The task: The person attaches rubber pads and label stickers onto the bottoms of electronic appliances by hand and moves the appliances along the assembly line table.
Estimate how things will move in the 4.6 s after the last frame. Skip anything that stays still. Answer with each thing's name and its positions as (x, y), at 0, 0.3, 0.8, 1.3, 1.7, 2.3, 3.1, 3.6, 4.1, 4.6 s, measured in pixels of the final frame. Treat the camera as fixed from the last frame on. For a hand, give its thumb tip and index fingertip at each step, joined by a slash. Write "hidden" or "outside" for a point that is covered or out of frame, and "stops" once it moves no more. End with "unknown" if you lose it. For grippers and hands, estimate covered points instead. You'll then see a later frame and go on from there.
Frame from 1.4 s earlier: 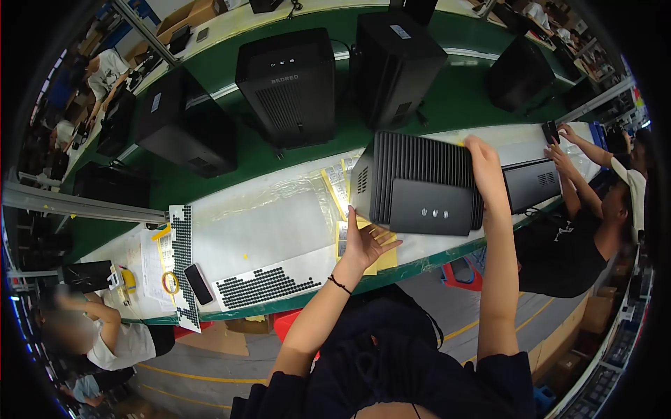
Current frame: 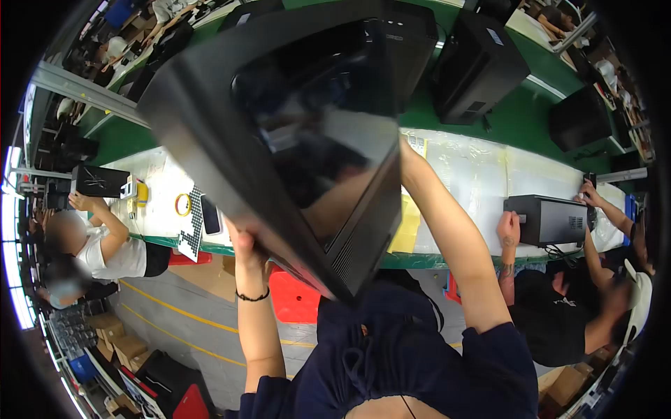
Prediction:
black boxy appliance: (288, 147) (269, 188) (326, 189) (334, 200) (333, 184) (329, 184) (322, 184) (314, 185) (302, 179) (302, 180)
small round black rubber pad: hidden hidden hidden hidden hidden hidden (229, 184) (264, 125) (264, 130) (270, 130)
left hand: (241, 238)/(244, 189) (281, 252)/(270, 232) (326, 247)/(319, 229) (303, 252)/(299, 242) (310, 252)/(313, 242) (314, 244)/(313, 236) (235, 180)/(235, 180) (263, 127)/(258, 127) (256, 143)/(256, 132) (272, 131)/(264, 121)
right hand: (363, 102)/(340, 110) (303, 101)/(291, 112) (300, 128)/(295, 143) (375, 172)/(376, 171) (358, 236)/(361, 229) (322, 241)/(322, 234) (315, 241)/(315, 230) (335, 266)/(333, 256) (385, 194)/(391, 188) (333, 118)/(329, 111)

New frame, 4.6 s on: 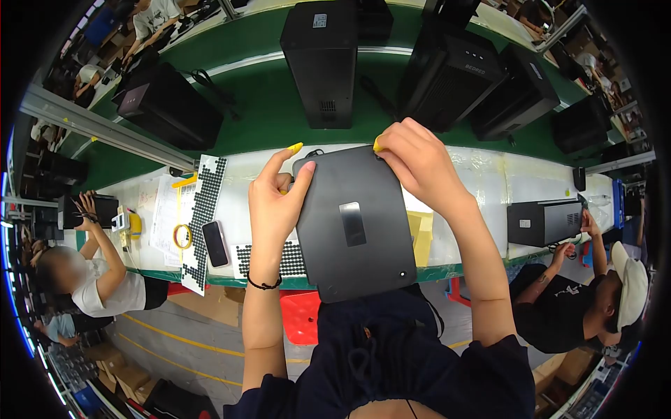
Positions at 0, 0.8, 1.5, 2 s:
left hand: (311, 167)/(296, 153) (290, 177)/(277, 164) (318, 296)/(308, 279) (322, 295)/(317, 278)
right hand: (386, 155)/(385, 148) (389, 153)/(398, 137) (373, 151)/(382, 127) (373, 152)/(383, 130)

